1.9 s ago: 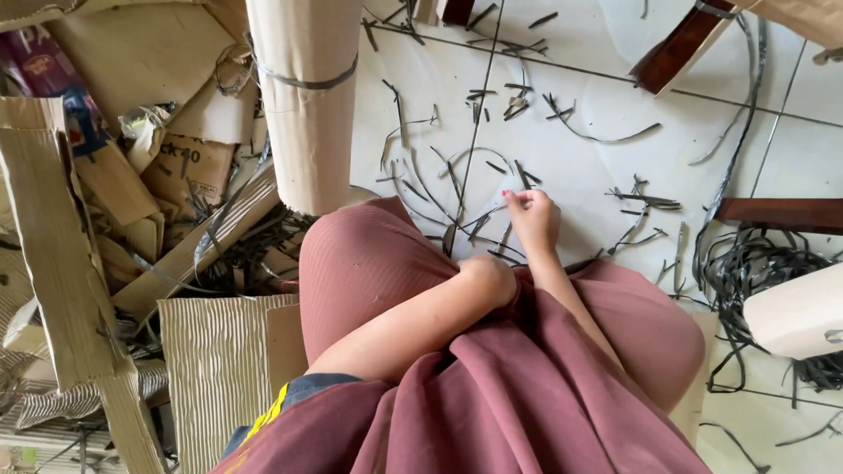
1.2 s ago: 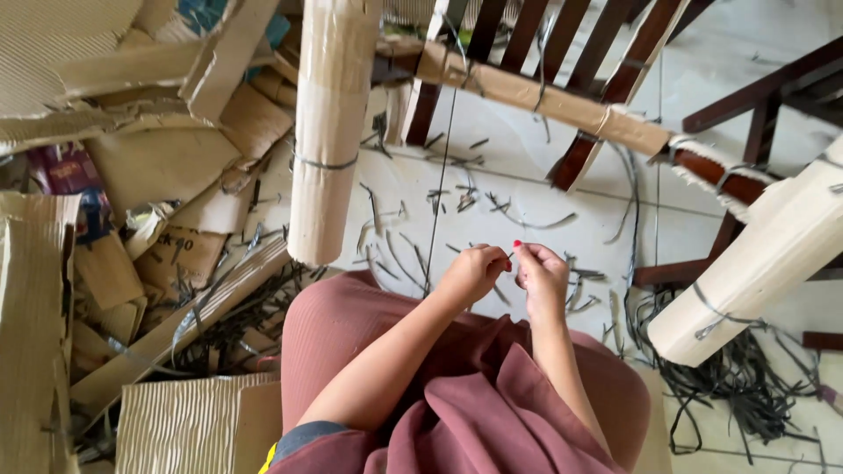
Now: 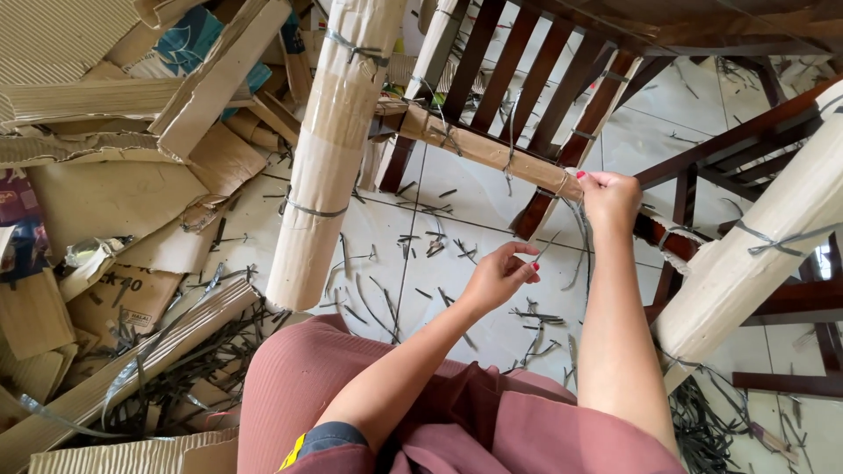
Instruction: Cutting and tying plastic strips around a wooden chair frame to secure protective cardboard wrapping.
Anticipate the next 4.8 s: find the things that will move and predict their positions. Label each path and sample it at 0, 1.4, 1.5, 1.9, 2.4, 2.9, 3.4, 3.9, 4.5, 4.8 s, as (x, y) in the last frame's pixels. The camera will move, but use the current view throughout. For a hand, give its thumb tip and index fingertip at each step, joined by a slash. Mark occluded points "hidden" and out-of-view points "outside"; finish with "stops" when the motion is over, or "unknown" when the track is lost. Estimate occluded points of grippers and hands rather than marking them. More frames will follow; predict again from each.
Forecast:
thin gray plastic strip: (560, 221) (560, 204) (561, 208) (573, 215) (574, 200) (577, 189) (571, 190) (562, 194) stops
left hand: (533, 268)/(538, 253) (543, 250)/(556, 243) (543, 253)/(555, 246) (549, 244)/(553, 240) (557, 208)/(564, 210) (562, 194)/(569, 158) (545, 212)/(558, 149) (540, 204)/(556, 167) (552, 206)/(541, 213) (551, 211)/(553, 214)
right hand: (583, 178)/(585, 177) (568, 173)/(575, 168) (572, 186)/(576, 177) (578, 221)/(572, 207) (573, 220)/(568, 214) (568, 216)/(560, 215) (567, 199)/(584, 188) (554, 210)/(550, 212) (556, 214)/(554, 221) (559, 215)/(555, 220)

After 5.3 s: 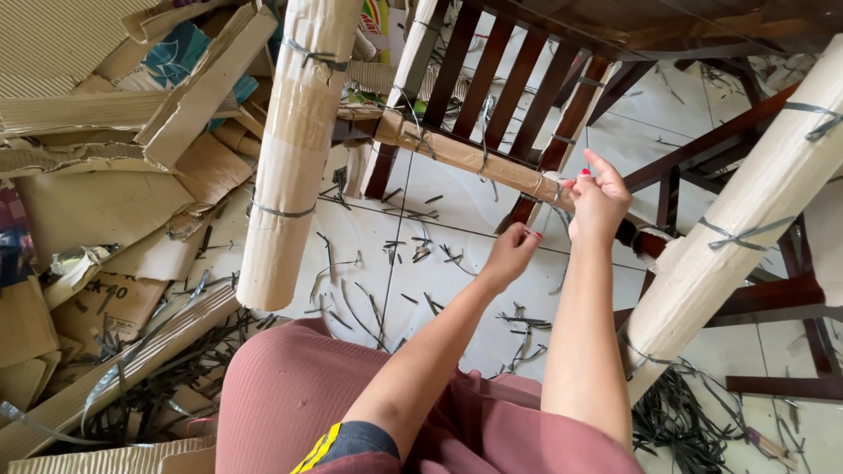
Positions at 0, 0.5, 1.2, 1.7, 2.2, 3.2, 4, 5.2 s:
thin gray plastic strip: (555, 198) (551, 191) (564, 187) (558, 202) (560, 204) (570, 188) (570, 188) (561, 196)
left hand: (537, 237)/(537, 241) (536, 256)/(531, 257) (551, 176)/(555, 178) (552, 173)/(551, 172) (560, 183)/(557, 187) (559, 188)/(563, 179) (556, 187)/(562, 181) (558, 171)/(554, 175)
right hand: (586, 175)/(590, 150) (570, 164)/(558, 150) (552, 205)/(572, 189) (554, 213)/(541, 209) (555, 225)/(542, 224) (561, 196)/(562, 190) (567, 192)/(566, 191) (551, 220)/(549, 220)

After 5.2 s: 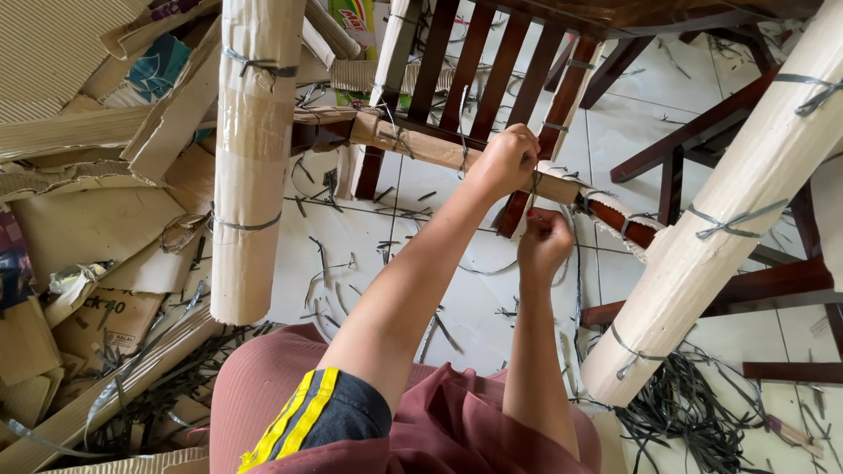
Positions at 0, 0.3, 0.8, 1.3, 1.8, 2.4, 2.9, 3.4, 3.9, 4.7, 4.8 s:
thin gray plastic strip: (533, 187) (529, 194) (518, 195) stops
black-handled scissors: hidden hidden hidden (464, 389) (464, 389) (418, 318) (434, 317) (466, 247) (441, 196) (397, 204) (391, 193)
left hand: (535, 162)/(531, 166) (527, 175)/(532, 168) (437, 369)/(410, 376) outside/(449, 442) (467, 469)/(448, 456) (473, 441)/(449, 429) (465, 411)/(425, 406) (459, 141)/(441, 109) (439, 137)/(450, 133) (392, 105)/(388, 123) (392, 105)/(393, 131)
right hand: (534, 212)/(532, 211) (508, 218)/(504, 221) (489, 306)/(463, 316) (511, 315)/(485, 327) (475, 339)/(486, 351) (420, 316)/(431, 309) (435, 347)/(450, 343) (510, 299)/(441, 282) (485, 220)/(430, 227) (454, 220)/(395, 238) (446, 208)/(387, 226)

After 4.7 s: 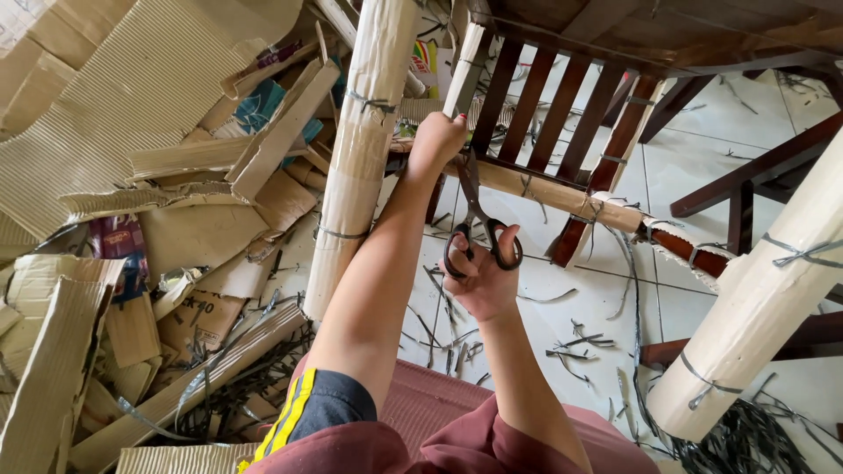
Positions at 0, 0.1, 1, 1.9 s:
black-handled scissors: (474, 209) (470, 199) (477, 194) (585, 331)
left hand: (463, 119)/(456, 136) (464, 119)/(461, 143) (471, 130)/(476, 115) (607, 233)/(612, 229)
right hand: (524, 227)/(467, 242) (518, 216)/(459, 231) (520, 207)/(459, 224) (599, 360)/(539, 362)

